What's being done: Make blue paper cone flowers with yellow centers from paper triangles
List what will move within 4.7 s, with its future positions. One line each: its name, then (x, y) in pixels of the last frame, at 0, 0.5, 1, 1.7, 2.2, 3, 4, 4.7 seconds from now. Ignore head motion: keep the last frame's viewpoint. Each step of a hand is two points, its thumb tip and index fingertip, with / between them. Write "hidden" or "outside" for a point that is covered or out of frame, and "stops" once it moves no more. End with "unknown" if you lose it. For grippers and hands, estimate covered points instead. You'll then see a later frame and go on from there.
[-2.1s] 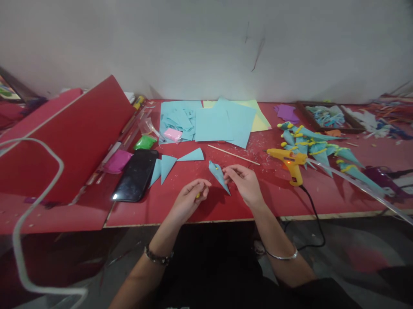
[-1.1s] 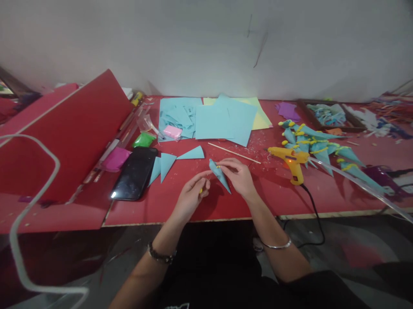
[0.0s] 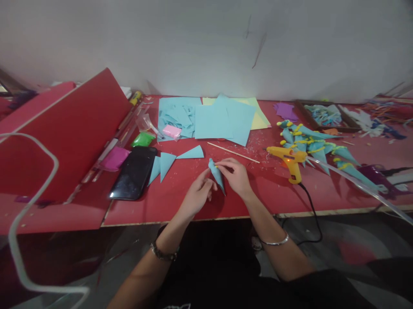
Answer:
yellow clay lump: hidden hidden hidden hidden hidden (196, 189) hidden (182, 184)
left hand: (213, 180)/(212, 167) (213, 179)/(213, 167) (213, 180)/(213, 168) (208, 176)/(208, 168) (216, 180)/(215, 167) (212, 182)/(209, 190) (198, 178)/(193, 191) (198, 178)/(189, 190)
right hand: (219, 166)/(214, 165) (221, 164)/(214, 164) (223, 164)/(215, 164) (234, 166)/(228, 169) (214, 189)/(209, 188) (215, 185)/(208, 185) (242, 165)/(240, 166) (243, 164)/(239, 167)

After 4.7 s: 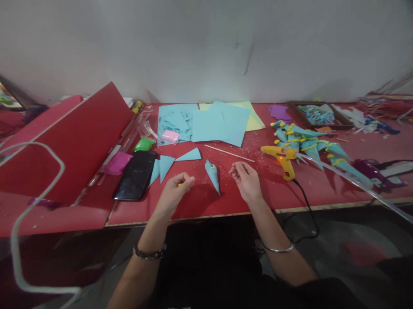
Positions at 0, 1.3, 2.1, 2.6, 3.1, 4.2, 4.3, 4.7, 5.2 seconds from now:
blue paper cone with yellow trim: (212, 175) (212, 175) (212, 175) (212, 173) (208, 173) (201, 172) stops
yellow clay lump: (180, 184) (182, 181) (197, 186) hidden hidden hidden hidden hidden hidden
left hand: (194, 177)/(187, 189) (195, 171)/(195, 181) (204, 178)/(208, 173) (205, 186)/(217, 174) (205, 188)/(212, 181) (203, 184)/(209, 180) stops
right hand: (236, 163)/(234, 166) (230, 166)/(228, 165) (224, 168)/(221, 170) (221, 166)/(218, 166) (221, 164)/(217, 163) (206, 168)/(202, 167) (206, 168)/(202, 167) (207, 166)/(203, 167) (204, 168)/(202, 167)

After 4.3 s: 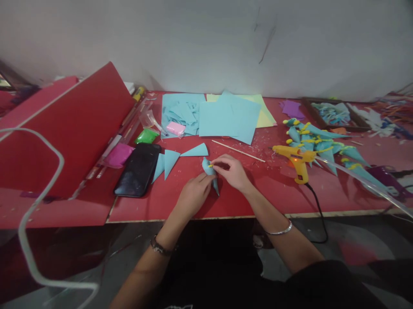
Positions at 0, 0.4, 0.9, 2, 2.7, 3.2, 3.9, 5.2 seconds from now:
blue paper cone with yellow trim: (210, 171) (210, 171) (210, 171) (209, 170) (209, 172) (213, 172) (228, 181) (231, 183)
yellow clay lump: hidden hidden hidden (199, 186) (202, 182) (204, 179) (214, 189) (217, 191)
left hand: (209, 182)/(216, 178) (210, 182)/(217, 178) (209, 182)/(217, 178) (212, 175)/(211, 163) (217, 175)/(201, 168) (218, 174)/(212, 165) (233, 185)/(230, 173) (241, 187)/(234, 180)
right hand: (214, 166)/(210, 164) (215, 164)/(211, 164) (212, 165)/(210, 165) (214, 181)/(207, 178) (230, 168)/(229, 170) (240, 166)/(234, 162) (236, 178)/(231, 172) (247, 175)/(248, 172)

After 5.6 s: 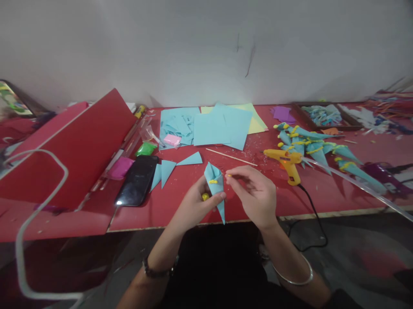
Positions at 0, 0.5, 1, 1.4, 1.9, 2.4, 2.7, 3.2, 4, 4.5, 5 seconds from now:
blue paper cone with yellow trim: (216, 187) (216, 188) (216, 189) (217, 189) (216, 190) (217, 190) (216, 187) (218, 183) (225, 182) stops
left hand: (226, 191)/(221, 187) (228, 192)/(222, 186) (227, 194)/(222, 187) (227, 195)/(222, 187) (226, 196)/(221, 186) (226, 199)/(222, 187) (225, 195)/(222, 178) (213, 194)/(213, 183) (218, 206)/(206, 164) (211, 189)/(210, 201) (209, 189)/(215, 189)
right hand: (230, 178)/(227, 176) (225, 183)/(217, 179) (226, 184)/(218, 179) (225, 182)/(219, 180) (222, 182)/(219, 182) (224, 183)/(219, 182) (222, 187)/(221, 165) (218, 182)/(217, 174) (207, 198)/(202, 192) (211, 194)/(210, 198) (231, 177)/(229, 175)

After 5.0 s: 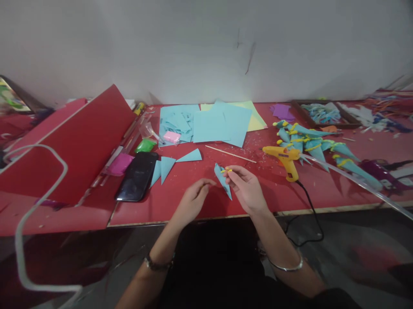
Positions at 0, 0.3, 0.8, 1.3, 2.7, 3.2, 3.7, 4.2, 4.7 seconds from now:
yellow clay lump: (203, 185) (204, 185) (203, 184) (201, 186) hidden (206, 194) (204, 191) (203, 189) (199, 192)
left hand: (207, 185)/(214, 185) (216, 180)/(217, 182) (216, 178)/(218, 186) (215, 182)/(216, 189) (210, 184)/(215, 198) (211, 183)/(214, 195) (211, 186)/(215, 190) (216, 183)/(214, 192) (212, 182)/(219, 186)
right hand: (230, 172)/(227, 170) (222, 180)/(217, 179) (221, 181)/(214, 178) (217, 185)/(215, 186) (224, 181)/(221, 177) (230, 175)/(227, 182) (221, 181)/(213, 180) (218, 186)/(206, 179) (226, 179)/(220, 176)

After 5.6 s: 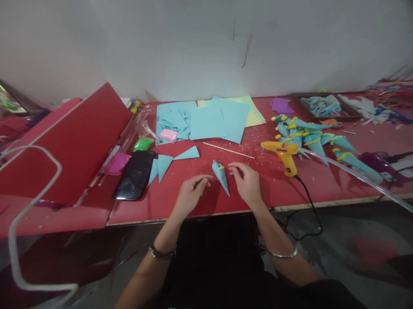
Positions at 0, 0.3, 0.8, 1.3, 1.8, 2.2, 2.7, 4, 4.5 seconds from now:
blue paper cone with yellow trim: (221, 175) (221, 175) (221, 175) (221, 175) (220, 175) (220, 169) (210, 151) (197, 139) (192, 141)
left hand: (208, 179)/(213, 178) (206, 177)/(209, 170) (200, 175)/(202, 164) (185, 171)/(188, 167) (185, 177)/(182, 193) (187, 177)/(189, 177) (192, 148)/(197, 149) (192, 138)/(190, 148) (196, 141)/(196, 147)
right hand: (235, 168)/(228, 167) (232, 170)/(226, 168) (232, 171)/(225, 169) (236, 169)/(226, 166) (224, 171)/(225, 164) (219, 174)/(218, 163) (209, 155)/(205, 143) (202, 144)/(198, 137) (197, 149)/(194, 152)

